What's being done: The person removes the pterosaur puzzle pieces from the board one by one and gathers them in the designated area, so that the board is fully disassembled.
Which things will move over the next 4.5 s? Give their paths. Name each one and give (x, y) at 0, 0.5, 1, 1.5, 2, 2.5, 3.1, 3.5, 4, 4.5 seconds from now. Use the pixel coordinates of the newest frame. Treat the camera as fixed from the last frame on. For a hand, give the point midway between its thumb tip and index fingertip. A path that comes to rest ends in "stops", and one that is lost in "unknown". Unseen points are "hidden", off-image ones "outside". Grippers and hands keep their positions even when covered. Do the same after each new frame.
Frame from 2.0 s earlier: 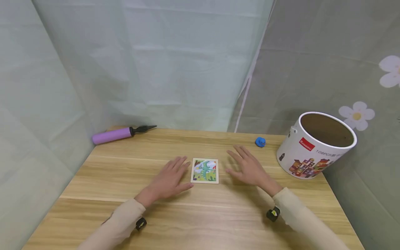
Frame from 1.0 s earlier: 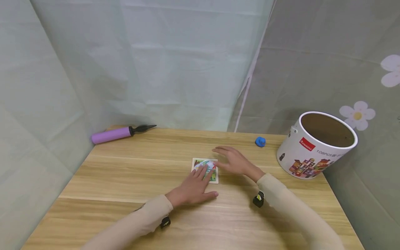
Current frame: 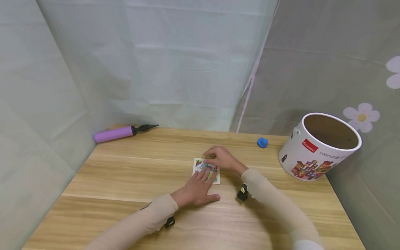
green, brown and white corner puzzle piece: (199, 162) (199, 162) (199, 162) (199, 162) (199, 162) (200, 161) (204, 158) (217, 158) (226, 161) (228, 163)
right hand: (196, 159) (191, 162) (191, 163) (191, 163) (191, 163) (191, 163) (198, 154) (211, 154) (220, 156) (222, 159)

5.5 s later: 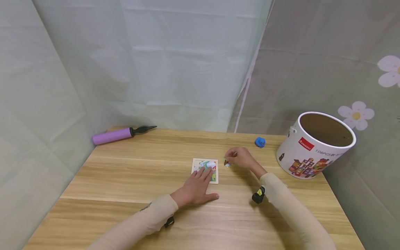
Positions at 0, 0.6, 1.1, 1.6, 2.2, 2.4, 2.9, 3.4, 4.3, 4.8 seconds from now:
white and teal edge puzzle piece: (205, 163) (205, 163) (205, 163) (205, 163) (204, 164) (204, 164) (204, 164) (204, 163) (207, 161) (220, 159)
right hand: (219, 158) (205, 157) (196, 160) (194, 163) (194, 165) (194, 165) (194, 164) (196, 162) (201, 157) (213, 156)

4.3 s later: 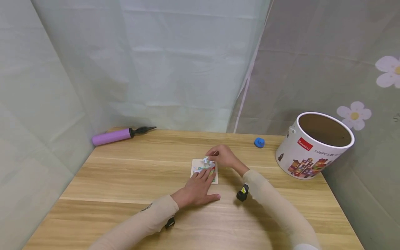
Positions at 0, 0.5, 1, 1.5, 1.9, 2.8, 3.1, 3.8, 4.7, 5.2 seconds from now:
white and teal edge puzzle piece: (206, 161) (219, 159) (231, 162) (236, 164) stops
right hand: (200, 157) (213, 156) (224, 158) (229, 161) (229, 161) (223, 158) (216, 160) (203, 162) (202, 168) (203, 163)

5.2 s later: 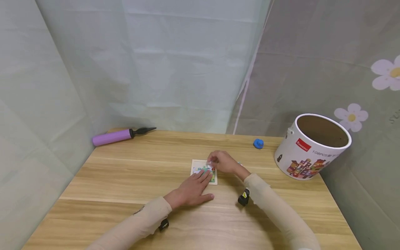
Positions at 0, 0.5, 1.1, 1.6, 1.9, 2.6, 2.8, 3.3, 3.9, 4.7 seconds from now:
white corner puzzle piece with red spot: (210, 165) (215, 163) (235, 163) (246, 165) stops
right hand: (203, 164) (208, 159) (228, 160) (239, 161) (240, 162) (240, 163) (240, 160) (227, 158) (207, 160) (192, 167)

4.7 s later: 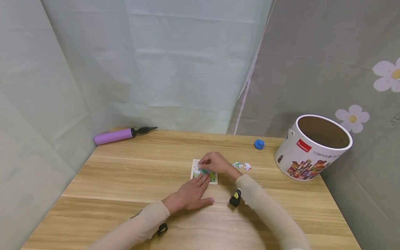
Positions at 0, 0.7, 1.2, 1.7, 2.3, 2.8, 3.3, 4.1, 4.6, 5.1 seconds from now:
white and pale blue edge puzzle piece: (196, 172) (196, 172) (197, 171) (196, 170) (197, 169) (200, 166) (213, 165) (226, 171) stops
right hand: (192, 166) (189, 170) (189, 169) (189, 169) (189, 168) (193, 162) (206, 162) (219, 169) stops

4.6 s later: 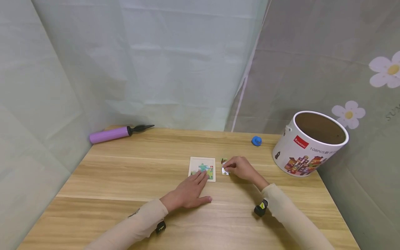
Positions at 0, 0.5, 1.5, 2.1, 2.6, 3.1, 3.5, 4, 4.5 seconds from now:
teal cross-shaped puzzle piece: (202, 167) (202, 167) (202, 167) (203, 169) (203, 169) (203, 166) (215, 165) (228, 169) (236, 172)
right hand: (217, 170) (216, 167) (195, 164) (194, 166) (194, 165) (197, 160) (209, 159) (223, 162) (230, 166)

